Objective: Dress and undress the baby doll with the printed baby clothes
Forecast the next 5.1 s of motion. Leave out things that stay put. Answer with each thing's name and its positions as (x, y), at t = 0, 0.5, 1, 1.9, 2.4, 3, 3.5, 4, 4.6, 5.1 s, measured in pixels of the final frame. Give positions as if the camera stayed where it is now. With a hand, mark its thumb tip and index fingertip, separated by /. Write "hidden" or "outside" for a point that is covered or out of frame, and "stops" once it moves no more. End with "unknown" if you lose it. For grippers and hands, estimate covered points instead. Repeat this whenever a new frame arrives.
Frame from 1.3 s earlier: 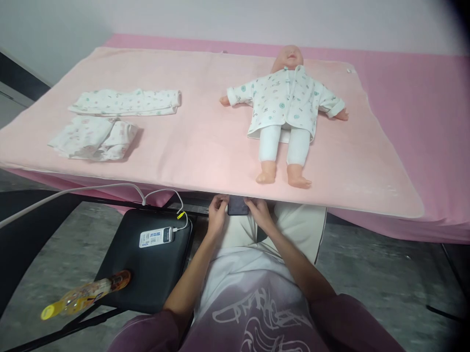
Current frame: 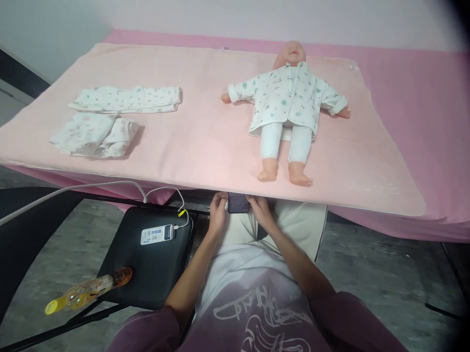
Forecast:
right hand: (247, 194)/(249, 203) (242, 196)/(252, 206) (247, 193)/(248, 202) (251, 198)/(252, 203) (240, 195)/(249, 205) (237, 204)/(249, 204) (244, 202)/(251, 204) (238, 198)/(250, 207) (250, 195)/(251, 202) (244, 202)/(252, 205)

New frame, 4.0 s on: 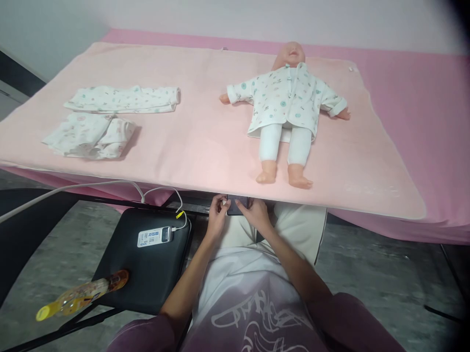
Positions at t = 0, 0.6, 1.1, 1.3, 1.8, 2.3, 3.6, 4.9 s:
left hand: (230, 200)/(226, 199) (228, 196)/(226, 201) (229, 198)/(226, 200) (233, 202)/(226, 201) (230, 196)/(226, 200) (234, 196)/(226, 200) (217, 208)/(218, 204) (272, 82)/(266, 100)
right hand: (237, 200)/(249, 209) (249, 197)/(250, 204) (243, 205)/(251, 207) (247, 202)/(250, 208) (250, 200)/(251, 207) (250, 200)/(251, 206) (259, 210)/(262, 216) (286, 104)/(296, 96)

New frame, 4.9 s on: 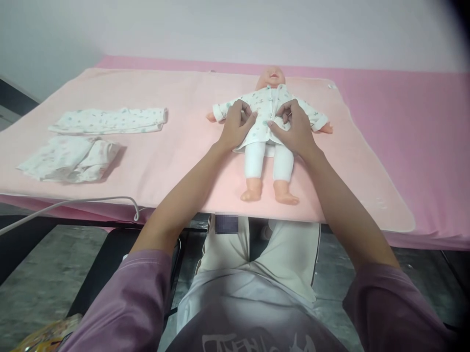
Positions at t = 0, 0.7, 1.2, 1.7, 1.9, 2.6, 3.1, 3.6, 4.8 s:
left hand: (252, 104)/(249, 120) (271, 131)/(271, 113) (270, 130)/(271, 110) (275, 124)/(271, 112) (272, 119)/(269, 112) (272, 119)/(271, 113) (274, 117)/(272, 111) (271, 117)/(268, 115) (278, 110)/(270, 115)
right hand: (268, 122)/(278, 115) (268, 129)/(275, 116) (273, 119)/(280, 112) (272, 108)/(281, 119) (267, 108)/(279, 117) (272, 109)/(274, 115) (273, 108)/(276, 116) (228, 192)/(235, 191) (235, 216)/(238, 222)

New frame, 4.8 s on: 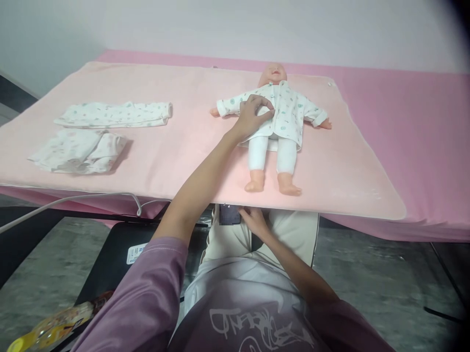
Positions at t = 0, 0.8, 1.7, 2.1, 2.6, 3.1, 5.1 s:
right hand: (239, 207)/(241, 213) (238, 205)/(236, 200) (237, 202)/(236, 194) (237, 202)/(236, 195) (237, 204)/(236, 196) (238, 204)/(236, 197) (239, 218)/(241, 213)

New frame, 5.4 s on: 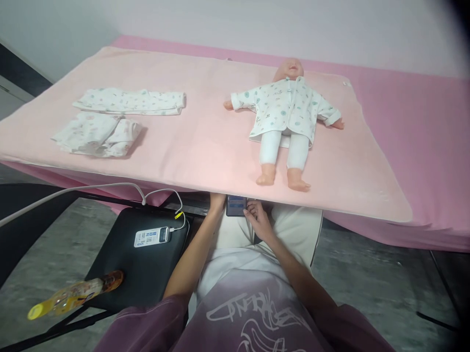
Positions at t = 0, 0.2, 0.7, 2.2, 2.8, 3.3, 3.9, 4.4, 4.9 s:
left hand: (232, 180)/(225, 174) (231, 181)/(227, 176) (228, 187)/(227, 188) unknown
right hand: (245, 210)/(247, 206) (244, 211)/(247, 207) (243, 216)/(246, 217) (237, 238)/(244, 225) (236, 221)/(246, 209) (242, 215)/(246, 209) (254, 213)/(253, 210) (253, 213)/(253, 211) (254, 214)/(259, 223)

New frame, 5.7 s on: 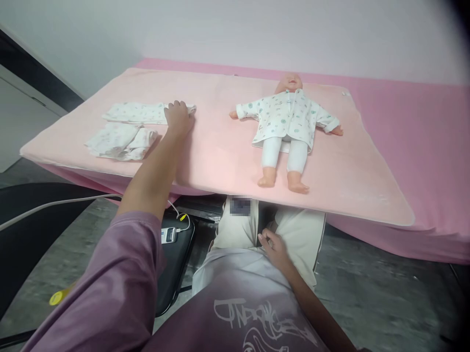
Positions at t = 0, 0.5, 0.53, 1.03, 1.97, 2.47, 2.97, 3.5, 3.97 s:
white printed baby pants: (147, 113) (164, 103) (184, 84) (317, 199) (416, 186) (340, 57) (318, 79) (316, 84) (310, 87)
left hand: (194, 107)/(184, 114) (197, 78)/(191, 74) (206, 79)/(200, 73) (278, 207)/(279, 204) (385, 153)/(364, 152) outside outside outside/(325, 30) outside/(316, 40)
right hand: (259, 234)/(267, 245) (278, 228)/(281, 240) (283, 226)/(284, 237) (309, 203)/(308, 191) (416, 173)/outside outside (359, 56)/(380, 57) (328, 66)/(317, 65) (312, 94)/(316, 92)

